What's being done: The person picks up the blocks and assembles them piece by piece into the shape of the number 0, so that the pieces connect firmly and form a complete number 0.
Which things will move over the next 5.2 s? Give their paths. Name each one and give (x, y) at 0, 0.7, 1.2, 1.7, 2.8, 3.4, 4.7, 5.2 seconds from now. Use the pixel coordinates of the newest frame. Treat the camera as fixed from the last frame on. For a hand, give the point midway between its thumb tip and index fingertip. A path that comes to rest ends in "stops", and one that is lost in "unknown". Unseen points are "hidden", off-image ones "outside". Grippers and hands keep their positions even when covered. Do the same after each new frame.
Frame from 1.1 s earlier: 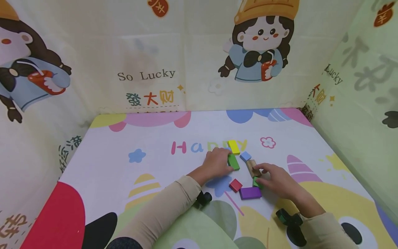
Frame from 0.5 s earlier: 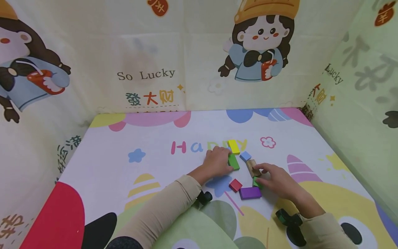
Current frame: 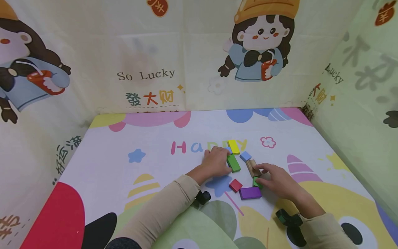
long green block: (233, 163) (232, 164) (231, 167) (230, 169) stops
left hand: (231, 163) (232, 165) (230, 168) (228, 170) (228, 172) (228, 172) (228, 156) (228, 152)

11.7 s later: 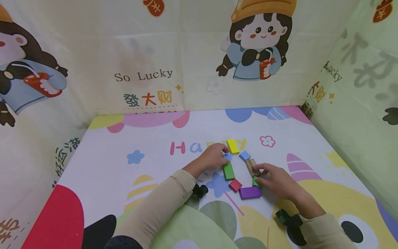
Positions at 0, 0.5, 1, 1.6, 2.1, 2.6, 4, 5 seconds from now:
left hand: (230, 158) (229, 162) (231, 168) (236, 178) stops
right hand: (255, 176) (255, 176) (255, 176) (255, 176) (255, 174) (250, 156) (233, 145) (233, 146)

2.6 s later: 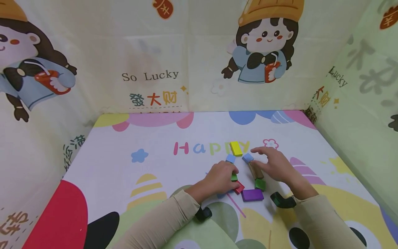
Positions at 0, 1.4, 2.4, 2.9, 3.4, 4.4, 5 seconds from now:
right hand: (253, 158) (236, 147) (236, 147) (237, 149) (237, 149) (237, 151) (239, 152)

